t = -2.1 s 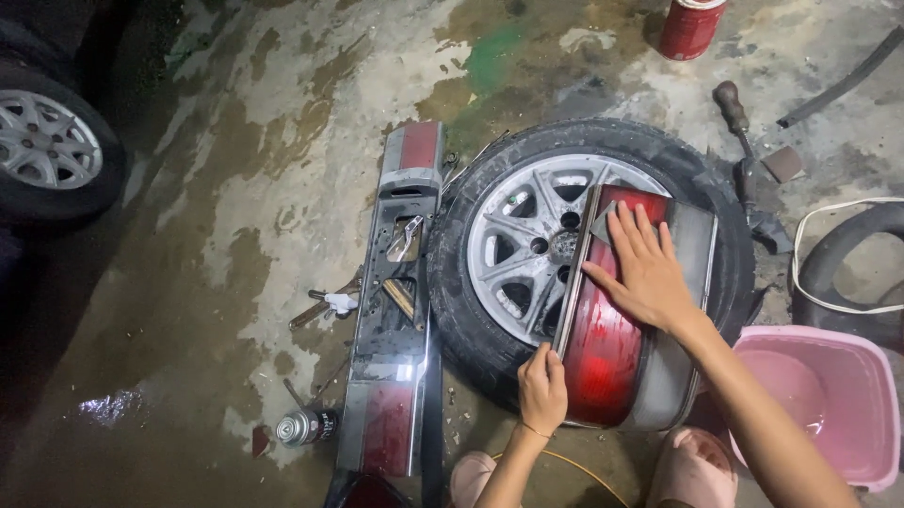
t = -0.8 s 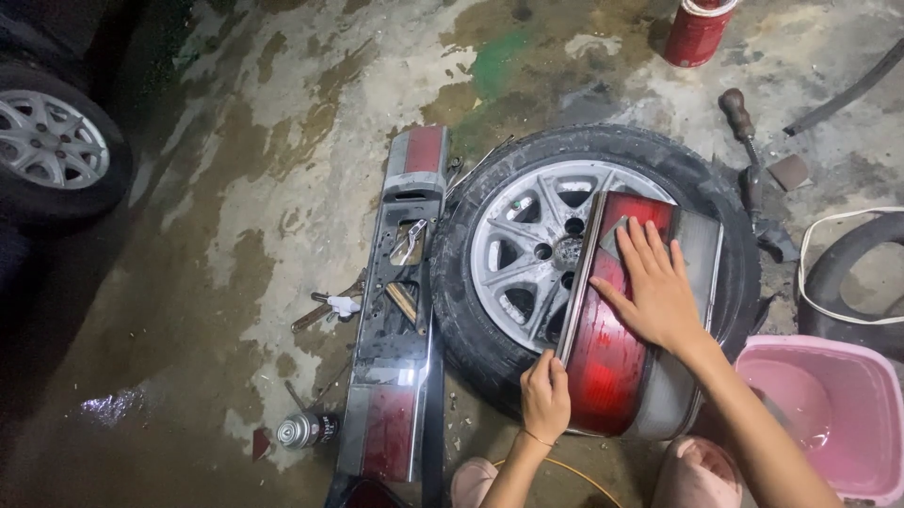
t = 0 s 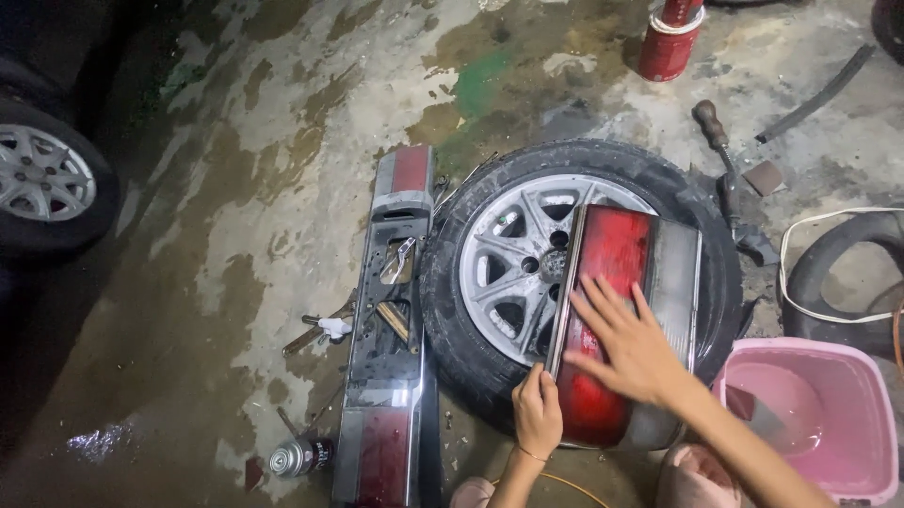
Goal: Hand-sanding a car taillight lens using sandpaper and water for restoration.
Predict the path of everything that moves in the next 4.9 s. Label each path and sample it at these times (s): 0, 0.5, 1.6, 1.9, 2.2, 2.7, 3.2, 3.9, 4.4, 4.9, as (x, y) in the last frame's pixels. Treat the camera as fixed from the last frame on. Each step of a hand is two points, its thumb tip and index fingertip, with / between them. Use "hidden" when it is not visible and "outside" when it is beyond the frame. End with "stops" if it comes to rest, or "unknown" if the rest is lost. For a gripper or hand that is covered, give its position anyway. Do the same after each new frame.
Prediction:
gray sandpaper sheet: (599, 303) (625, 220) (597, 236) (587, 374) (619, 397) (747, 380) (832, 364) (785, 431) (758, 342) (618, 352)
right hand: (568, 355)/(574, 287) (578, 259)/(609, 206) (557, 274)/(584, 220) (554, 410)/(553, 350) (591, 426)/(570, 376) (770, 365)/(781, 347) (830, 349)/(838, 339) (813, 426)/(811, 421) (762, 362)/(766, 310) (595, 372)/(573, 340)

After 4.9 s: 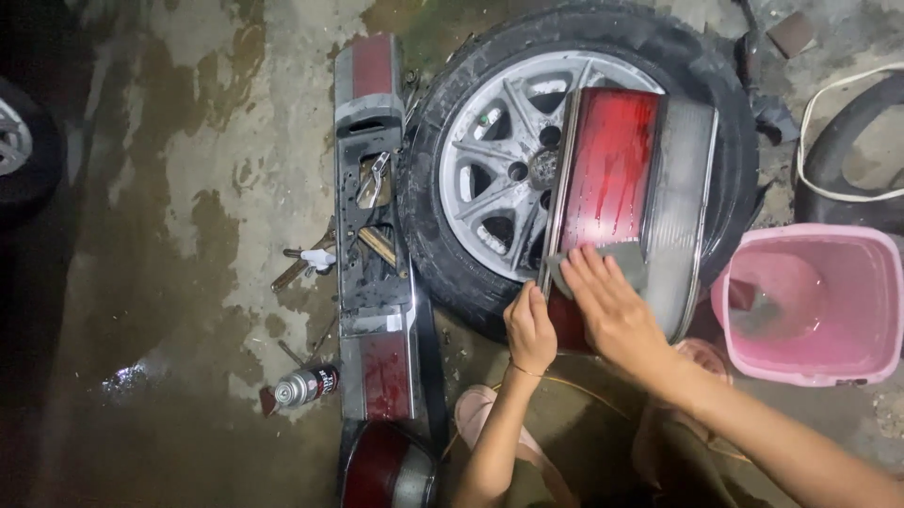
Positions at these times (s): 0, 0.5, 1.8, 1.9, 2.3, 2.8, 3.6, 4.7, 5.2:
gray sandpaper sheet: (610, 265) (616, 150) (618, 89) (641, 101) (597, 259) (605, 239) (627, 108) (607, 299) (627, 103)
right hand: (586, 289)/(561, 258) (587, 173)/(571, 147) (610, 99)/(596, 90) (611, 107)/(600, 90) (617, 303)/(587, 251) (589, 264)/(559, 227) (612, 140)/(592, 104) (594, 317)/(559, 287) (629, 144)/(606, 103)

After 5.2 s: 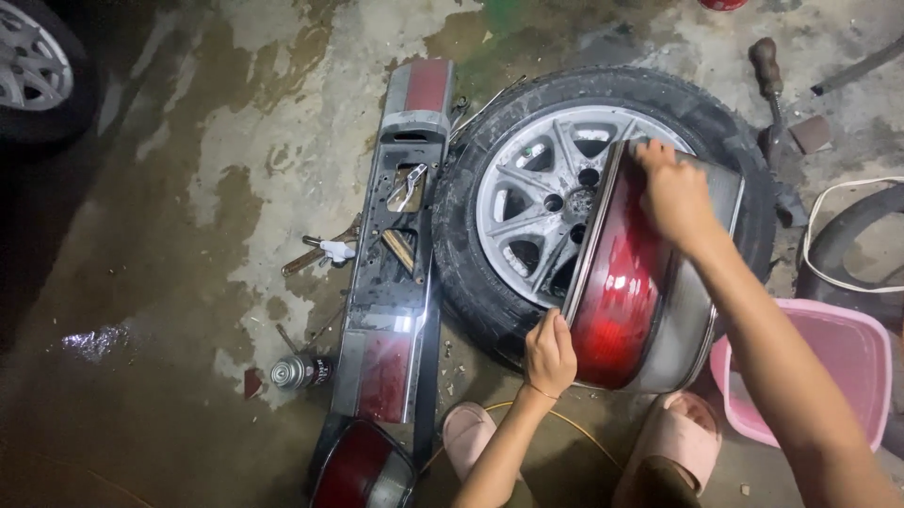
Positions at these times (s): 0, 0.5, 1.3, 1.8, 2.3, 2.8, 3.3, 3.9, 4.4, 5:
gray sandpaper sheet: (661, 155) (654, 233) (662, 190) (636, 246) (635, 275) (672, 160) (622, 318) (662, 169) (609, 319) (651, 146)
right hand: (656, 192)/(642, 152) (635, 259)/(617, 221) (646, 208)/(619, 177) (617, 269)/(588, 232) (605, 301)/(595, 255) (639, 174)/(639, 137) (594, 360)/(579, 308) (625, 184)/(625, 145) (576, 359)/(561, 311) (619, 155)/(611, 134)

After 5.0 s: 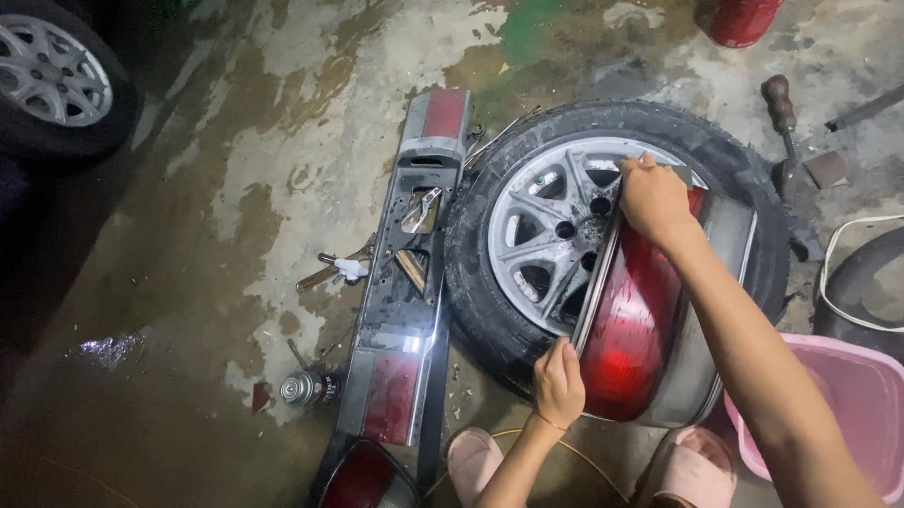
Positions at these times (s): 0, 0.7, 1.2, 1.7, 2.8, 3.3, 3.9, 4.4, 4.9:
gray sandpaper sheet: (664, 174) (621, 352) (694, 185) (681, 377) (729, 226) (664, 322) (677, 179) (684, 223) (636, 314)
right hand: (632, 182)/(624, 161) (587, 383)/(579, 334) (666, 194)/(667, 176) (667, 414)/(649, 353) (717, 274)/(718, 220) (628, 346)/(622, 300) (657, 207)/(653, 178) (688, 248)/(668, 199) (615, 326)/(593, 292)

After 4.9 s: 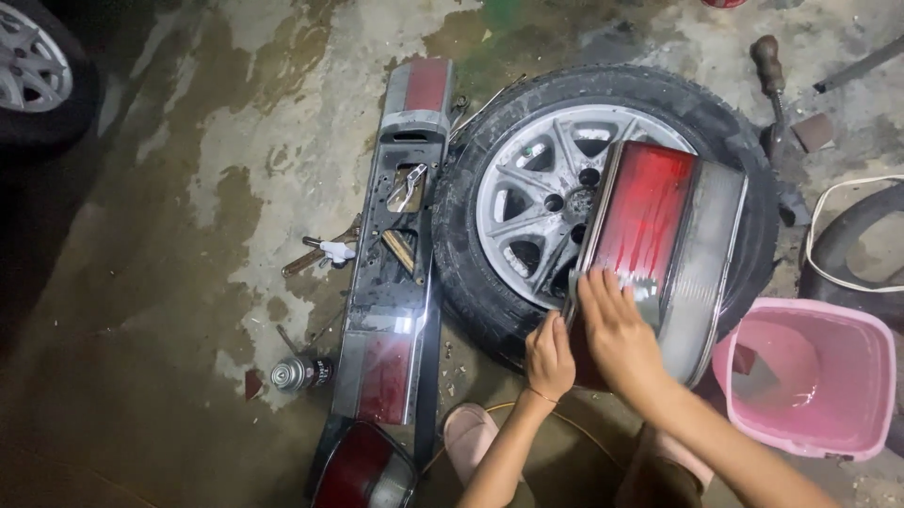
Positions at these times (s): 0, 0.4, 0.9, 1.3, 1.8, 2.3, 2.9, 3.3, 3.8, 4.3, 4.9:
gray sandpaper sheet: (621, 296) (655, 176) (654, 139) (653, 199) (812, 338) (801, 305) (683, 160) (638, 364) (668, 174) (649, 221) (638, 267)
right hand: (601, 308)/(579, 275) (620, 190)/(605, 166) (647, 152)/(638, 140) (679, 235)/(654, 184) (815, 361)/(821, 339) (807, 331)/(805, 289) (683, 192)/(661, 151) (621, 384)/(582, 356) (667, 202)/(638, 168) (630, 241)/(599, 210) (597, 264)/(589, 237)

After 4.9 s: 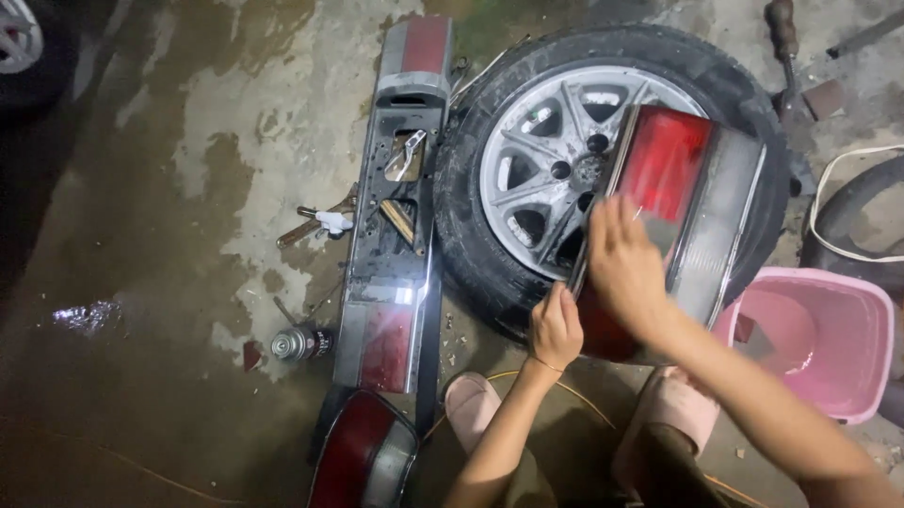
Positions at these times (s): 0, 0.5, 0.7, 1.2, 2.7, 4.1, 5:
gray sandpaper sheet: (647, 233) (673, 150) (680, 146) (671, 157) (636, 282) (739, 163) (679, 273)
right hand: (604, 230)/(598, 202) (617, 145)/(627, 113) (619, 140)/(631, 112) (585, 158)/(619, 134) (553, 327)/(581, 263) (699, 188)/(743, 149) (607, 335)/(650, 257)

